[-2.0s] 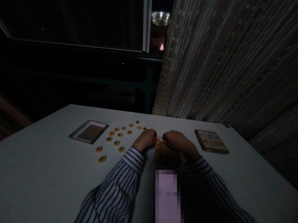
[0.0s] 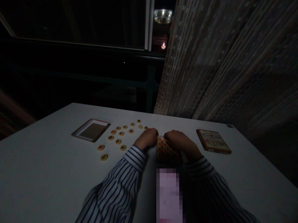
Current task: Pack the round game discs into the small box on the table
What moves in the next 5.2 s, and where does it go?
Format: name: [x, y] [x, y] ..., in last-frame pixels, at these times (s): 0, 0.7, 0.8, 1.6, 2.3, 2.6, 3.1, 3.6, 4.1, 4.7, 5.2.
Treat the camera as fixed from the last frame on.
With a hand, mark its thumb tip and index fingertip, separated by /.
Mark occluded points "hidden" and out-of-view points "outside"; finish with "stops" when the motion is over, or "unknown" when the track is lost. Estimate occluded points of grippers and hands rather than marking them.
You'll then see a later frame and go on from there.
round wooden disc with red character: [114, 132] [114, 132] [114, 132] [114, 132] hidden hidden hidden hidden [113, 128] [118, 126] [124, 130]
left hand: [158, 138]/[159, 137] [157, 136]/[158, 136] [156, 135]/[159, 135] [157, 122]/[159, 120] [142, 124]/[142, 122] [121, 127]/[120, 124] [114, 131]/[112, 124] [113, 133]/[114, 129] [115, 128]/[114, 122] [121, 127]/[118, 120] [129, 130]/[127, 124]
right hand: [168, 139]/[167, 140] [171, 136]/[168, 135] [172, 134]/[169, 134] [169, 120]/[167, 117] [170, 120]/[166, 116] [164, 122]/[161, 119] [148, 130]/[146, 126] [135, 136]/[135, 135] [141, 136]/[139, 133] [154, 134]/[151, 130] [165, 131]/[161, 126]

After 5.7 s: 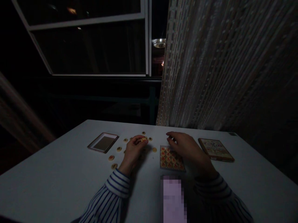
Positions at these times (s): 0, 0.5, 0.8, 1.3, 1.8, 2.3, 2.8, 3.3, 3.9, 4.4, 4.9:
round wooden disc with red character: [143, 140] [156, 141] [159, 146] [159, 147] [161, 145] [162, 145] [161, 146] [162, 145] [162, 145] [166, 144] [174, 146]
left hand: [147, 140]/[145, 138] [160, 140]/[157, 138] [160, 144]/[159, 143] [159, 144]/[159, 144] [160, 145]/[160, 143] [161, 146]/[160, 142] [161, 147]/[160, 143] [161, 146]/[160, 143] [161, 146]/[161, 143] [160, 147]/[161, 145] [160, 151]/[160, 149]
right hand: [169, 138]/[166, 134] [172, 138]/[169, 134] [170, 139]/[167, 135] [167, 144]/[163, 140] [166, 145]/[162, 145] [166, 145]/[162, 145] [166, 146]/[162, 146] [167, 147]/[162, 144] [164, 148]/[160, 144] [168, 147]/[166, 144] [174, 149]/[175, 148]

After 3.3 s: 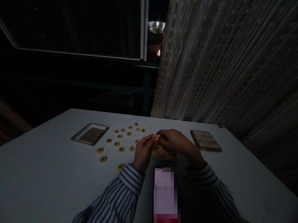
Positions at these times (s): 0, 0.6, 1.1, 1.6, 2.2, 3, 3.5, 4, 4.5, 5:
round wooden disc with red character: [156, 137] [156, 137] [160, 135] [168, 138] [167, 140] hidden hidden hidden hidden hidden
left hand: [155, 138]/[154, 135] [154, 138]/[155, 135] [154, 139]/[155, 137] [153, 143]/[153, 141] [153, 144]/[154, 143] [153, 145]/[155, 143] [153, 145]/[155, 144] stops
right hand: [161, 139]/[156, 135] [158, 140]/[154, 136] [162, 139]/[160, 136] [168, 141]/[168, 139] [168, 141]/[168, 141] stops

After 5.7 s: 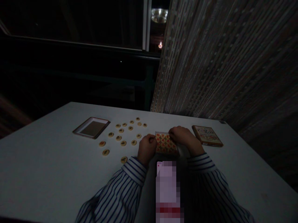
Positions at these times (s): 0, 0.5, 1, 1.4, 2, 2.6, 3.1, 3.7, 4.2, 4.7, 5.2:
left hand: [155, 140]/[157, 139] [156, 142]/[157, 140] [155, 142]/[158, 141] [155, 142]/[157, 140] [155, 142]/[157, 140] [155, 142]/[156, 140] [151, 138]/[152, 134] [107, 137]/[106, 134] [102, 143]/[102, 138] [101, 143]/[103, 139] [102, 141]/[102, 135]
right hand: [172, 134]/[172, 135] [177, 139]/[176, 138] [177, 144]/[174, 141] [178, 144]/[173, 142] [177, 144]/[173, 141] [178, 144]/[175, 139] [179, 142]/[176, 141] [177, 143]/[176, 143] [154, 139]/[152, 138] [134, 144]/[133, 140] [143, 144]/[142, 140]

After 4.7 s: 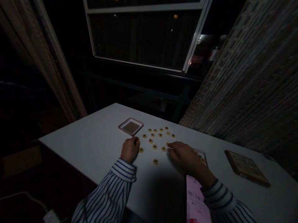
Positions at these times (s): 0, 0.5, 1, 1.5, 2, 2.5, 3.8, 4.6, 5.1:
round wooden disc with red character: [138, 142] [141, 138] [151, 140] [169, 141] [184, 144] [192, 148] [190, 150] [192, 149] [194, 149]
left hand: [139, 142]/[139, 139] [143, 140]/[142, 135] [154, 142]/[153, 135] [172, 144]/[170, 137] [189, 148]/[185, 142] [198, 151]/[192, 145] [192, 147]/[191, 148] stops
right hand: [170, 150]/[167, 147] [178, 152]/[175, 149] [191, 157]/[187, 155] [204, 159]/[199, 157] [211, 161]/[206, 159] [211, 162]/[206, 160] [199, 150]/[194, 148] [195, 152]/[191, 147] [196, 152]/[192, 146]

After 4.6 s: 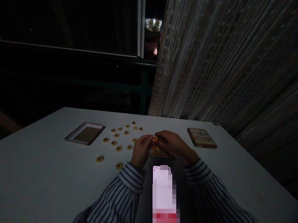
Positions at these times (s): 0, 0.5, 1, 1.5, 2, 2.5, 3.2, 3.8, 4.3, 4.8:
round wooden disc with red character: [155, 139] [156, 138] [158, 136] [163, 134] [169, 136] [168, 138] [168, 140] hidden hidden hidden
right hand: [157, 141]/[154, 136] [157, 141]/[154, 136] [160, 140]/[156, 134] [165, 137]/[162, 132] [170, 137]/[169, 135] [169, 140]/[168, 138] [169, 141]/[168, 140] [169, 141]/[169, 141] stops

